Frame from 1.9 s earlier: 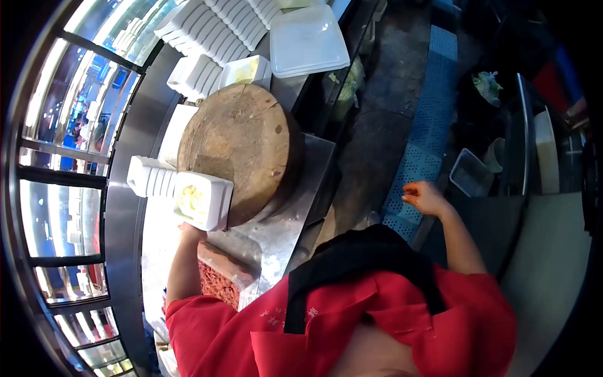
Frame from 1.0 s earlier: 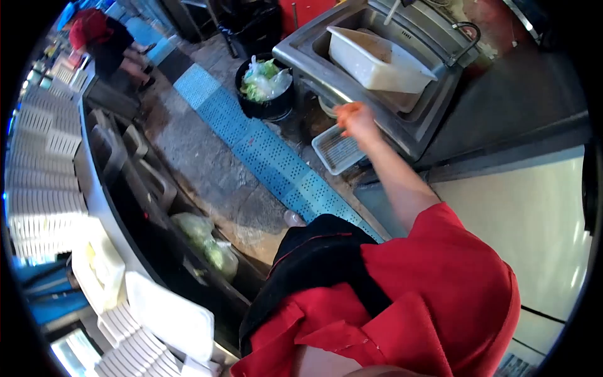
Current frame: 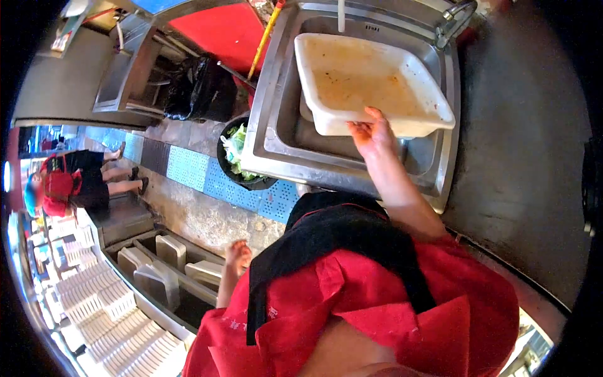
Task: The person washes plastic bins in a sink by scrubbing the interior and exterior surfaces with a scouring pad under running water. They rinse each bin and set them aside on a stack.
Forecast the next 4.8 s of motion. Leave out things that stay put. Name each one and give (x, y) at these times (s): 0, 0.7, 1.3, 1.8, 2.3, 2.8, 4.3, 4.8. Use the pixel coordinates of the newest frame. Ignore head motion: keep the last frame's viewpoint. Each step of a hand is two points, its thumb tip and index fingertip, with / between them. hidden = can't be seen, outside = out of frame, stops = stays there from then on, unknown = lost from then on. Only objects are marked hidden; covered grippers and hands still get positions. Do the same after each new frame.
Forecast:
white plastic bin: (370, 85) (366, 91) (362, 99) (363, 98) (359, 94) stops
left hand: (240, 240)/(244, 239) (216, 204)/(218, 202) (221, 181)/(223, 180) (232, 195)/(232, 192) (216, 148)/(215, 139) (349, 85)/(353, 83) (340, 49)/(347, 51) (341, 54)/(349, 57)
right hand: (366, 106)/(365, 106) (355, 121)/(358, 122) (366, 109)/(380, 115) (389, 98)/(397, 91) (370, 13)/(382, 22) outside (339, 44)/(338, 52) (338, 54)/(337, 59)

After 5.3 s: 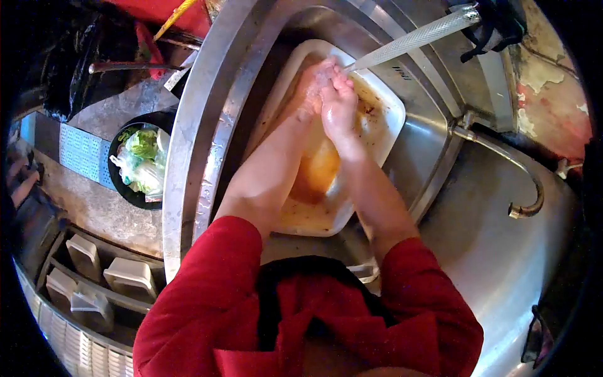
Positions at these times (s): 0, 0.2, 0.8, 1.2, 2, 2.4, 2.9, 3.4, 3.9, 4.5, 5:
white plastic bin: (324, 143) (324, 143) (316, 138) (321, 155) (313, 151) (311, 166) (315, 168) (319, 153) (317, 151) (399, 270) (396, 291)
left hand: (325, 59)/(330, 70) (307, 55)/(322, 59) (272, 131)/(251, 111) (265, 131)/(245, 108) (253, 144)/(246, 122) (268, 133)/(252, 123) (272, 131)/(259, 123) (273, 141)/(259, 125) (256, 161)/(239, 143) (330, 272)/(335, 261) (323, 317)/(334, 300)
right hand: (321, 79)/(325, 63) (322, 77)/(318, 64) (242, 174)/(247, 167) (340, 196)/(338, 172) (328, 175)/(330, 154) (284, 128)/(290, 119) (272, 225)/(267, 212) (319, 152)/(326, 141) (363, 210)/(369, 200) (492, 326)/(473, 315) (472, 298)/(466, 300)

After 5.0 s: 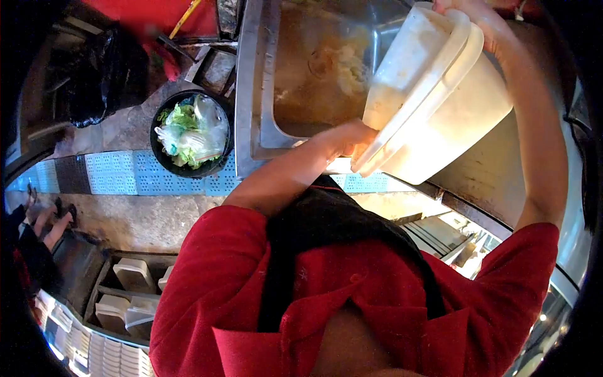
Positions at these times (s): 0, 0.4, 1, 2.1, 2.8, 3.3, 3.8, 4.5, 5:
white plastic bin: (432, 94) (417, 83) (329, 62) stops
left hand: (390, 141)/(393, 137) (356, 122)/(355, 121) (311, 84)/(294, 67) (319, 61)/(307, 48) (327, 69)/(313, 61) (326, 77)/(318, 70) (335, 98)/(326, 99) (464, 71)/(467, 54) (449, 23)/(442, 7)
right hand: (438, 8)/(440, 13) (457, 24)/(450, 19) (373, 97)/(366, 91) unknown

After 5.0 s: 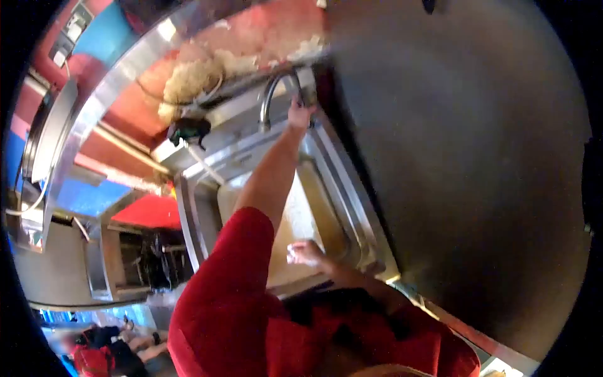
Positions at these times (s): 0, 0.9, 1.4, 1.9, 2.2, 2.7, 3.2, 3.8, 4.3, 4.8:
white plastic bin: (283, 226) (283, 226) (283, 226) (281, 224) (284, 223) (290, 231) (293, 231) (295, 217) (272, 228) (272, 228)
dark steel scouring pad: hidden hidden (284, 243) (264, 223) (252, 214) (272, 277) (247, 272) (264, 271) (285, 258) (278, 266)

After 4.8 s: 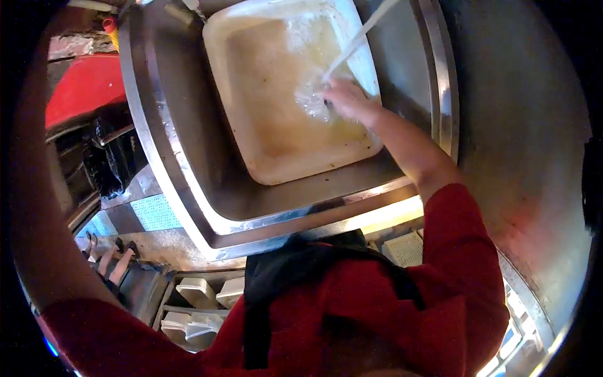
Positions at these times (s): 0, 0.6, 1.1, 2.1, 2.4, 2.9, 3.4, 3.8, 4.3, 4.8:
white plastic bin: (292, 87) (302, 99) (300, 88) (302, 80) (302, 78) (298, 72) (293, 75) (295, 79) (297, 83) (299, 83)
dark steel scouring pad: (288, 146) (278, 166) (339, 51) hidden hidden hidden (262, 92) (302, 10) (329, 43) (293, 98)

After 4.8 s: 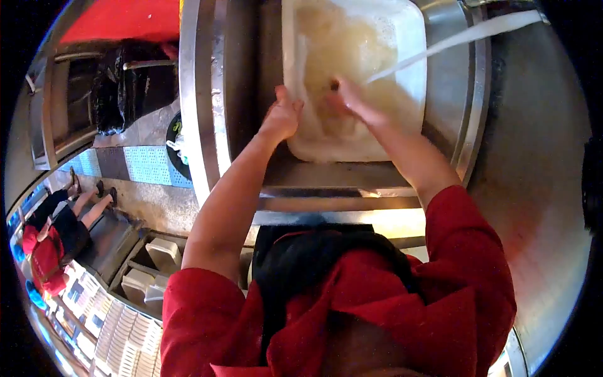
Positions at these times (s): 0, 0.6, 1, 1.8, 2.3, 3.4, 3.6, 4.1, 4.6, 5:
white plastic bin: (353, 74) (361, 99) (356, 102) (363, 79) (363, 79) (354, 64) (356, 68) (361, 72) (363, 77) (376, 91)
dark steel scouring pad: (334, 87) (298, 140) (383, 132) hidden hidden hidden hidden (361, 80) (417, 106) (442, 119)
left hand: (298, 90)/(284, 87) (292, 84)/(300, 108) (303, 86)/(290, 91) (326, 78)/(318, 67) (319, 122)/(317, 116) (300, 76)/(281, 55) (300, 80)/(282, 58) (303, 87)/(286, 83) (292, 113)/(284, 112) (287, 108)/(283, 96)
right hand: (333, 83)/(337, 74) (298, 140)/(303, 128) (386, 139)/(385, 130) (390, 53)/(391, 48) (383, 95)/(384, 91) (321, 110)/(313, 90) (349, 120)/(346, 111) (365, 87)/(368, 78) (417, 115)/(419, 111) (435, 119)/(432, 107)

